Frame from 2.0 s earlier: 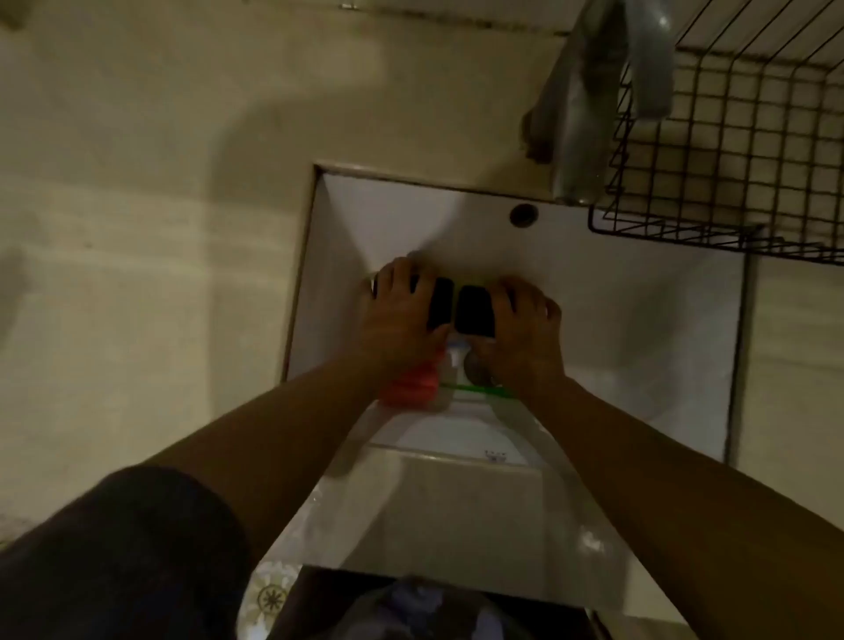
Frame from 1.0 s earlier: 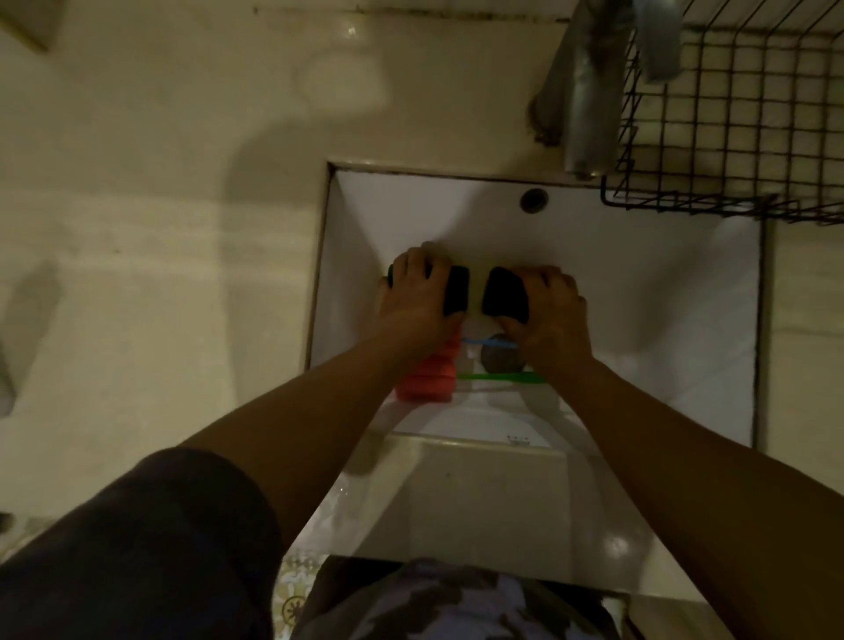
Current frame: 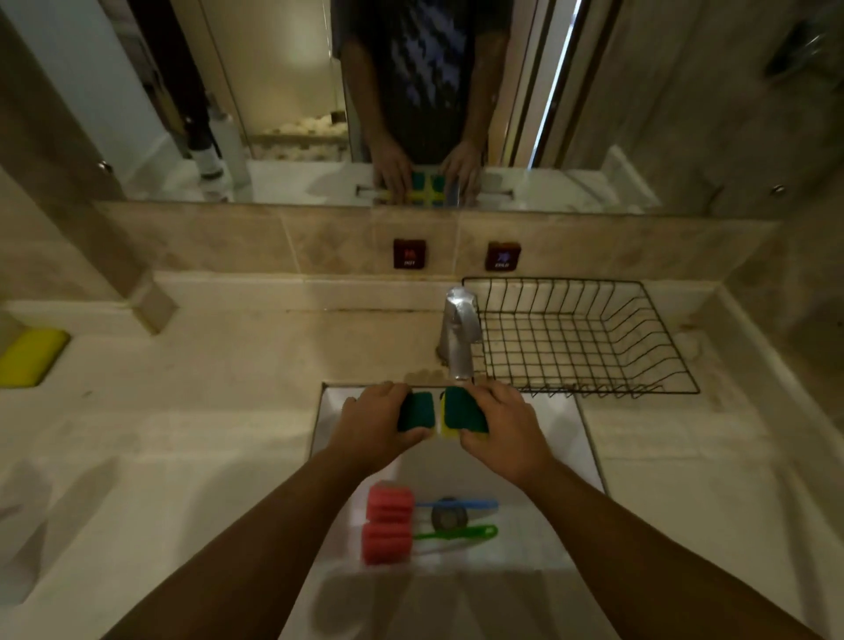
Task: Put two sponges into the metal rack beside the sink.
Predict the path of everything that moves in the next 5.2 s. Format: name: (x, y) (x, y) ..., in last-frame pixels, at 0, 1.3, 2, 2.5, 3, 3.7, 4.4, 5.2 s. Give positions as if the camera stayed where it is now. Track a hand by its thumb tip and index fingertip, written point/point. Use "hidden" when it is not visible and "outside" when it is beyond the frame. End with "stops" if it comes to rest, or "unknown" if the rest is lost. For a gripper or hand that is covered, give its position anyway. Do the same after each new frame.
green and yellow sponge: (405, 410) (502, 395) (550, 352) (529, 328) (519, 324) (514, 317) stops
green and yellow sponge: (472, 412) (553, 401) (593, 353) (573, 331) (560, 325) (557, 321) stops
left hand: (430, 430)/(412, 399) (524, 418)/(507, 372) (565, 371)/(552, 331) (543, 339)/(535, 312) (530, 334)/(525, 309) (527, 329)/(524, 307) (525, 327)/(524, 308) (519, 336)/(524, 308)
right hand: (461, 433)/(464, 384) (548, 422)/(545, 371) (587, 371)/(585, 329) (560, 346)/(561, 309) (552, 339)/(554, 310) (554, 339)/(555, 309) (550, 334)/(551, 306) (548, 330)/(552, 304)

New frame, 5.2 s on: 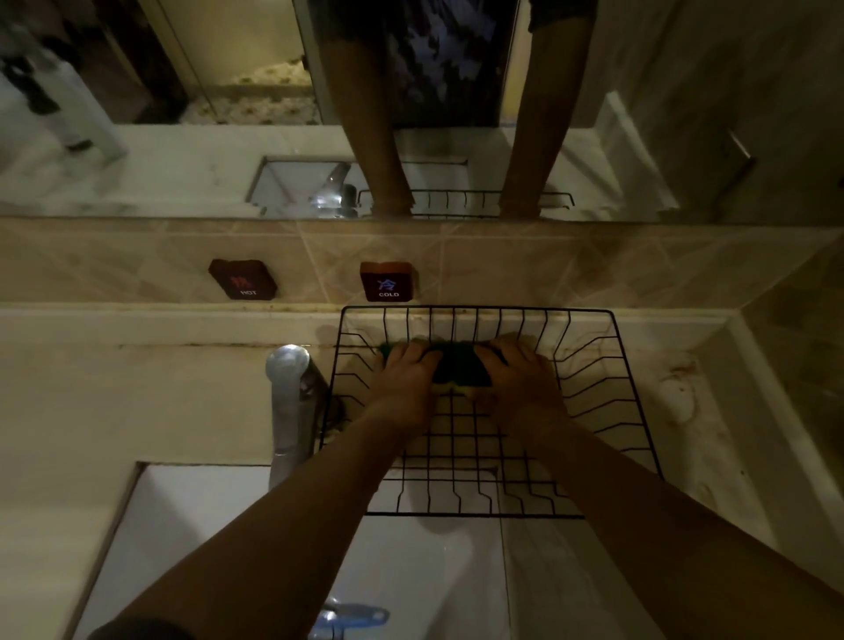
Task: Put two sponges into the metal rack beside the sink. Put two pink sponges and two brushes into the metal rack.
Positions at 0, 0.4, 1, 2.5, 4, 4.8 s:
pink sponge brush with blue handle: (330, 615) (330, 615) (330, 615) (330, 615) (296, 603) (278, 585)
left hand: (427, 390)/(439, 346) (435, 418)/(432, 368) (434, 473)/(430, 416) outside outside outside
right hand: (465, 385)/(478, 342) (472, 416)/(481, 391) (487, 458)/(491, 421) outside (311, 626)/(323, 618) (293, 622)/(299, 629)

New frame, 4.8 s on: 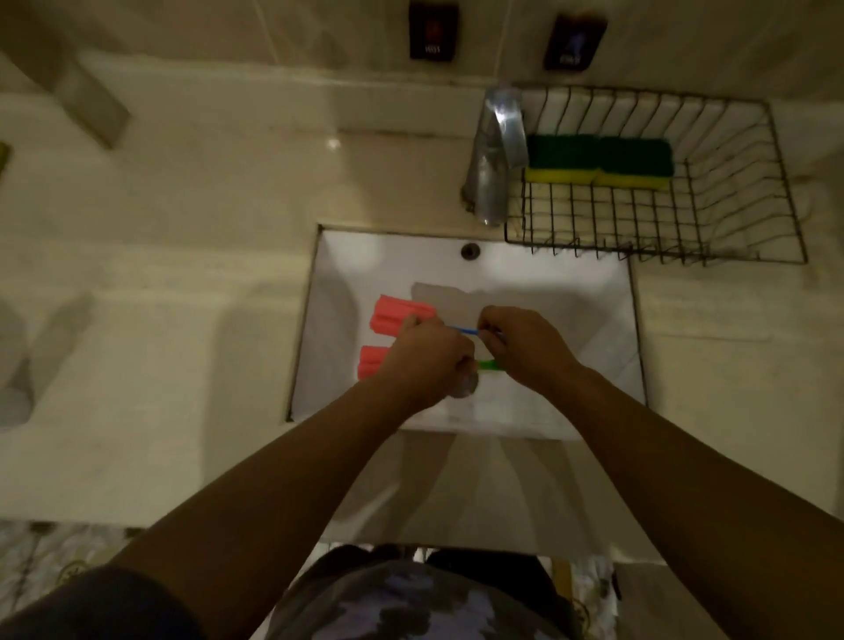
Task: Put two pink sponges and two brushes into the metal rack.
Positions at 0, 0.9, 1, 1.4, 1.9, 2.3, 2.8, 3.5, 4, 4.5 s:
pink sponge brush with blue handle: (444, 326) (455, 155) (453, 148) (462, 169) (566, 179) (596, 188) (573, 208) (554, 225) stops
pink sponge brush with green handle: (430, 364) (416, 207) (414, 201) (430, 225) (542, 230) (583, 228) (576, 240) (568, 254) stops
left hand: (465, 366)/(459, 373) (465, 184)/(447, 213) (469, 171)/(450, 200) (496, 205)/(484, 230) (647, 204)/(623, 225) (695, 198)/(682, 207) (662, 202)/(663, 200) (641, 217)/(645, 218) (625, 224)/(615, 238) (625, 219)/(618, 230)
right hand: (481, 332)/(484, 338) (502, 153)/(507, 169) (501, 137)/(508, 159) (524, 165)/(528, 186) (661, 179)/(662, 197) (690, 179)/(694, 192) (658, 189)/(651, 198) (621, 206)/(617, 209) (629, 196)/(623, 208) (628, 200)/(621, 206)

